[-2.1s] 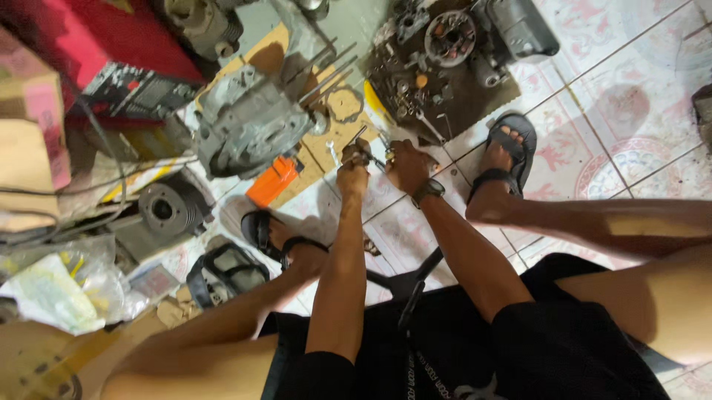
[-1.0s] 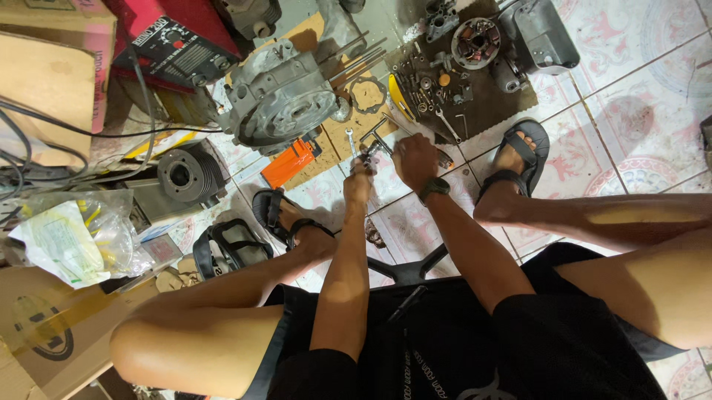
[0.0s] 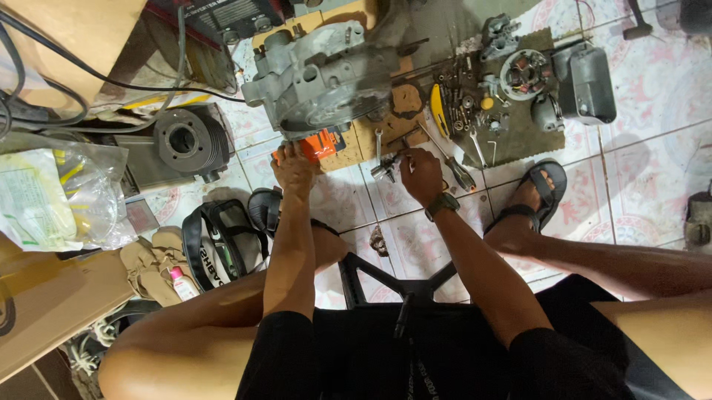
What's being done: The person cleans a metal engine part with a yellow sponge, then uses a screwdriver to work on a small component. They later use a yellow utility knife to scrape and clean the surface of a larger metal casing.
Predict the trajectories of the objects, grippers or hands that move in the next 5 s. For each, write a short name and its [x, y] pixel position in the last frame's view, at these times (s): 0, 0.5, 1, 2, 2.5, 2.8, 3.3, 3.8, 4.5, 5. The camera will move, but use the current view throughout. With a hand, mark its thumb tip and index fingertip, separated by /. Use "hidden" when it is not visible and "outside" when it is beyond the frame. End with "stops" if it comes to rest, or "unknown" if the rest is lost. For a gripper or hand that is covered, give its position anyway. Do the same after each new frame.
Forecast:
orange flat package: [313, 147] [310, 155] [220, 161] [196, 139] [191, 150] stops
left hand: [318, 166]/[296, 142] [309, 174]/[287, 147] [229, 182]/[217, 177] [197, 164]/[171, 152] [225, 197]/[253, 179] [289, 190]/[326, 168] [330, 192]/[355, 177] [348, 180]/[370, 174] [402, 159]/[419, 153] [389, 149]/[444, 130]
right hand: [405, 156]/[404, 152] [384, 166]/[382, 165] [280, 208]/[276, 205] [264, 193]/[256, 189] [246, 229]/[223, 219] [347, 192]/[350, 187] [398, 172]/[399, 166] [400, 179]/[402, 178] [461, 176]/[446, 174] [462, 176]/[462, 154]

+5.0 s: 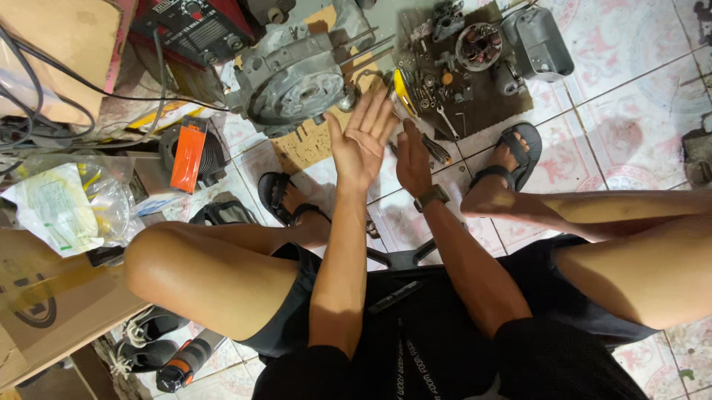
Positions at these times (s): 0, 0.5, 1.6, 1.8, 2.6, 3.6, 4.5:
grey metal casing: [540, 43] [540, 43] [536, 47] [554, 43] [369, 87] [309, 133] [314, 137]
yellow utility knife: [403, 92] [403, 92] [403, 92] [403, 92] [403, 92] [420, 65] [485, 22]
left hand: [324, 114]/[371, 92] [357, 101]/[392, 92] [398, 75]/[405, 75] [401, 69]/[407, 70] [380, 99]/[359, 82] [332, 148]/[307, 118] [319, 161]/[314, 111]
right hand: [403, 135]/[406, 119] [417, 130]/[411, 135] [525, 60]/[554, 50] [541, 47]/[574, 37] [434, 70]/[420, 52] [411, 79]/[424, 73] [420, 15]/outside

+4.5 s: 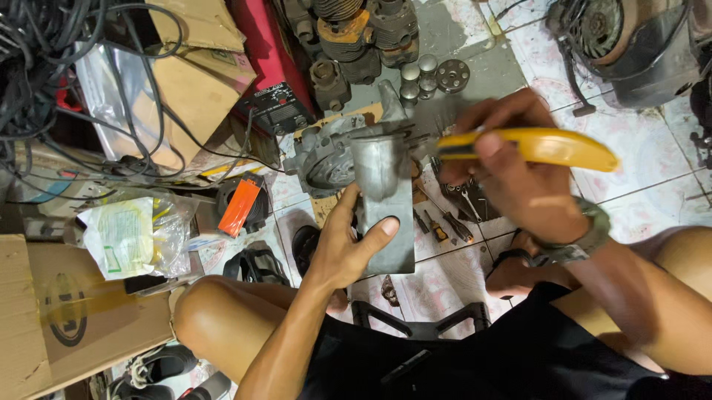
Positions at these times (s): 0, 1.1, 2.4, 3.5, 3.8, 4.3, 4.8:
grey metal casing: [384, 202] [377, 119] [364, 120] [366, 120] [364, 121] [367, 124] [372, 118]
yellow utility knife: [523, 148] [484, 134] [459, 176] [456, 180] [450, 180] [456, 180] [448, 187]
left hand: [392, 220]/[385, 184] [388, 208]/[374, 163] [386, 214]/[358, 167] stops
right hand: [484, 141]/[489, 127] [424, 138]/[427, 114] [406, 175]/[406, 137] [403, 167]/[408, 139] [396, 170]/[401, 134] [403, 163]/[408, 138] [400, 168]/[407, 139]

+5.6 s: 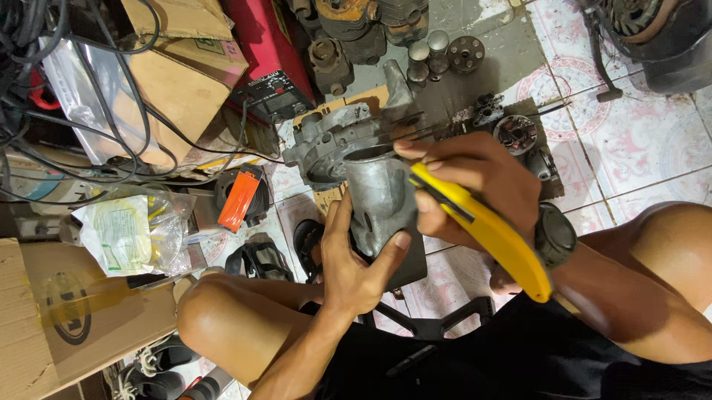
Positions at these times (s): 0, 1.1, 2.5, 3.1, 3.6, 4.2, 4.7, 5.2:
grey metal casing: [384, 214] [376, 218] [372, 217] [371, 217] [370, 218] [370, 219] [374, 225] [332, 188]
yellow utility knife: [482, 228] [474, 228] [469, 230] [470, 234] [466, 236] [469, 235] [498, 222] [492, 197]
left hand: [402, 234]/[366, 182] [380, 231]/[385, 198] [378, 229]/[381, 192] [377, 229]/[381, 192] [378, 230]/[377, 191] [377, 231]/[377, 191] [378, 239]/[377, 189] [329, 202]/[333, 173]
right hand: [417, 202]/[429, 173] [404, 230]/[395, 200] [401, 233]/[390, 204] [405, 238]/[391, 206] [402, 242]/[389, 210] [405, 247]/[388, 210] [413, 214]/[417, 197] [421, 190]/[423, 160]

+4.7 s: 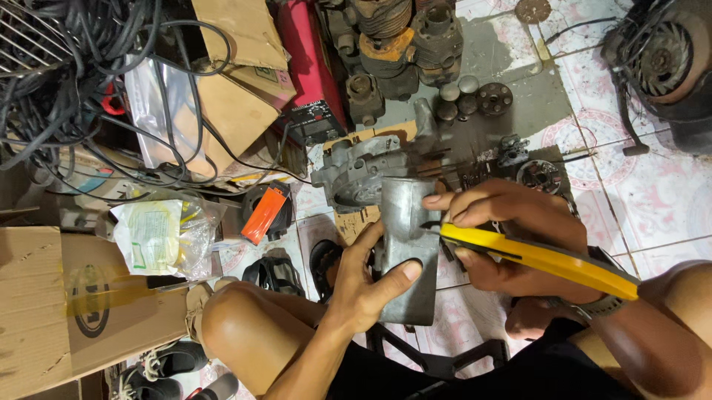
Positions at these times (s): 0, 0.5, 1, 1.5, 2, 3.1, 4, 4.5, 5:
grey metal casing: [408, 250] [367, 212] [362, 217] [353, 217] [348, 218] [346, 219] [346, 226] [343, 225] [351, 225]
yellow utility knife: [536, 258] [531, 234] [505, 230] [491, 256] [481, 268] [478, 275] [500, 269] [490, 273] [483, 277]
left hand: [414, 263]/[412, 217] [366, 224]/[367, 198] [342, 201]/[366, 190] [323, 197]/[356, 183] [316, 198]/[349, 180] [311, 201]/[346, 181] [303, 210]/[338, 188] [301, 211]/[337, 191] [308, 208]/[339, 184]
right hand: [454, 243]/[459, 227] [462, 222]/[466, 195] [443, 224]/[443, 205] [424, 261]/[418, 241] [413, 256]/[413, 246] [414, 266]/[412, 252] [428, 252]/[433, 235] [423, 252]/[427, 238] [420, 266]/[420, 245]

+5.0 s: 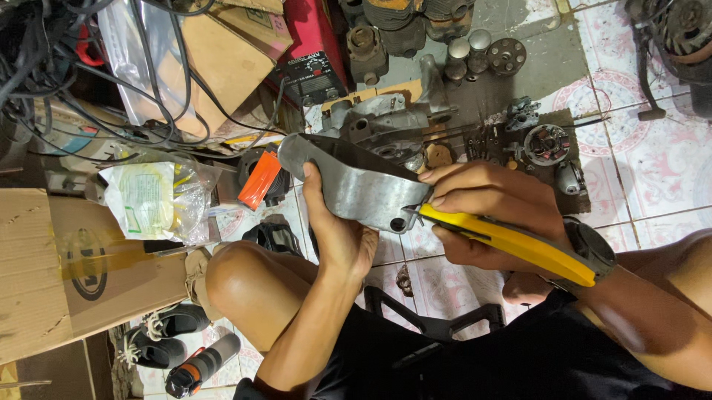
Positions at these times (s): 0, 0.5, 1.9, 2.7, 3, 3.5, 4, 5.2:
grey metal casing: [355, 187] [359, 181] [364, 187] [387, 184] [416, 198] [464, 200] [445, 207] [425, 207]
yellow utility knife: [506, 241] [478, 242] [512, 236] [514, 192] [507, 184] [536, 166] [573, 174] [567, 213]
left hand: [309, 167]/[342, 142] [321, 162]/[366, 143] [323, 163]/[365, 147] [335, 159]/[388, 147] [369, 169]/[422, 171] [404, 217]/[377, 139] [467, 260]/[437, 172] [446, 259]/[422, 165]
right hand: [435, 229]/[436, 205] [408, 235]/[411, 214] [435, 228]/[444, 198] [467, 164]/[496, 133] [454, 158]/[476, 124] [474, 136]/[494, 106] [497, 153]/[520, 115] [479, 245]/[475, 209]

